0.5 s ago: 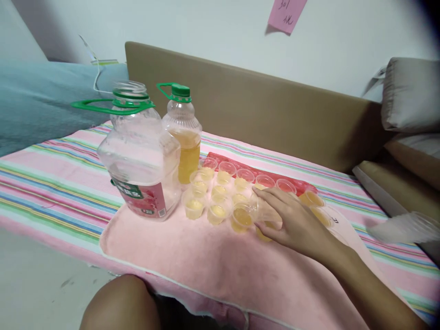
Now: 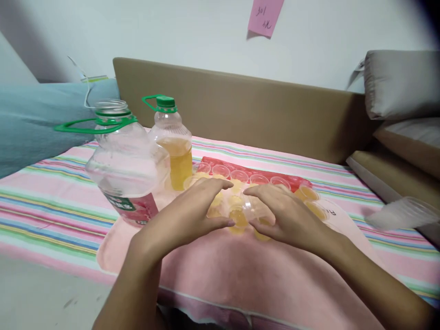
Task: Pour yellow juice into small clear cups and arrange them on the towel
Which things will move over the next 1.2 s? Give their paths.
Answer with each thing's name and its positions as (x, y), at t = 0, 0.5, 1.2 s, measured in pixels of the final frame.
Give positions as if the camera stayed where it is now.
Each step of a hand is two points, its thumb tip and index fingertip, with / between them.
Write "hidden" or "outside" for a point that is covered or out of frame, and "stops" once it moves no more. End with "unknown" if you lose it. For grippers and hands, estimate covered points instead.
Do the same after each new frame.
stack of small clear plastic cups: (254, 209) (243, 209) (248, 198)
left hand: (231, 218)/(231, 185) (250, 223)/(249, 193) (248, 216)/(239, 182)
right hand: (255, 217)/(244, 198) (253, 216)/(238, 207) (265, 199)/(266, 184)

